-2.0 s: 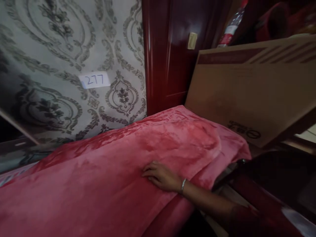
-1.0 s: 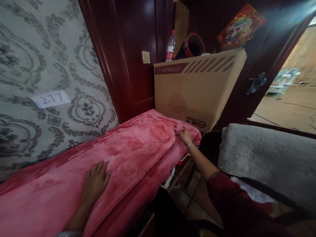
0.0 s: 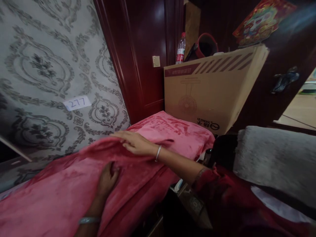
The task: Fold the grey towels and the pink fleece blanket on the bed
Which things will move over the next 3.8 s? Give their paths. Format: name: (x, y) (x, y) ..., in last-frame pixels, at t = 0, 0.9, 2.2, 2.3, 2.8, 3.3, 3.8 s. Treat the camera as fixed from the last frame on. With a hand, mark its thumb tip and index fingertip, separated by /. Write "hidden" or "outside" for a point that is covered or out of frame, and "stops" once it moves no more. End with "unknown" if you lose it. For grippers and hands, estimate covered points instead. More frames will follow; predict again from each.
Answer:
pink fleece blanket: (96, 179) (93, 191) (79, 203) (78, 207) (79, 212) (81, 212) (78, 218)
left hand: (117, 168)/(116, 165) (114, 170)/(116, 174) (98, 179)/(97, 184) (95, 179)/(95, 184) (90, 186)/(89, 189) (90, 186)/(90, 188) (86, 187)/(91, 182)
right hand: (127, 141)/(112, 135) (162, 140)/(160, 140) (126, 160)/(122, 153) (124, 162)/(119, 153) (104, 166)/(95, 165) (103, 182)/(91, 182) (96, 184)/(90, 177)

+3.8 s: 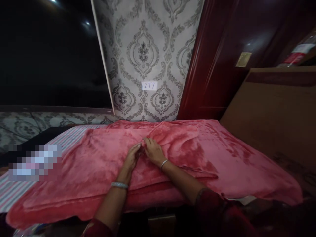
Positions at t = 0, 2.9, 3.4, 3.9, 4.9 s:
pink fleece blanket: (123, 161) (204, 137) (182, 153) (165, 145) (179, 134)
right hand: (145, 148)/(142, 141) outside (293, 167)/(302, 167) (285, 153)/(285, 153) (305, 134)/(307, 134)

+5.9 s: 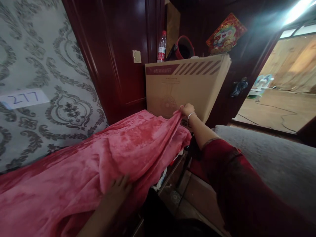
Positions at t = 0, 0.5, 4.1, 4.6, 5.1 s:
left hand: (132, 188)/(136, 183) (157, 158)/(158, 151) (128, 182)/(136, 171) unknown

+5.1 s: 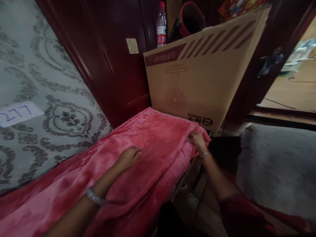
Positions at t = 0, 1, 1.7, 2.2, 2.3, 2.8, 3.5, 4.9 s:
pink fleece blanket: (104, 181) (136, 179) (122, 184) (118, 191) (119, 191) (122, 185) (123, 163) (112, 170)
left hand: (138, 152)/(142, 155) (140, 117)/(139, 118) (125, 134)/(121, 137) (121, 137)/(118, 140) (120, 137)/(117, 138) (122, 133)/(118, 133) (165, 156)/(167, 149) (165, 156)/(168, 149)
right hand: (188, 133)/(188, 131) (186, 133)/(185, 130) (181, 138)/(184, 128) (173, 151)/(171, 146) (174, 152)/(171, 150) (175, 150)/(172, 149) (190, 126)/(192, 120) (173, 127)/(173, 121)

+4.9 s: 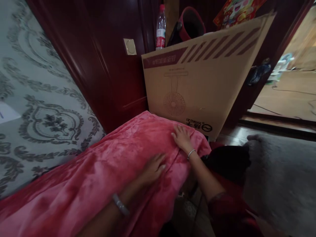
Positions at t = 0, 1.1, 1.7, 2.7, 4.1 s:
pink fleece blanket: (104, 181) (104, 181) (103, 181) (59, 230) outside
left hand: (165, 167)/(167, 158) (157, 169)/(162, 156) (158, 169)/(162, 157) (156, 183)/(158, 169) outside

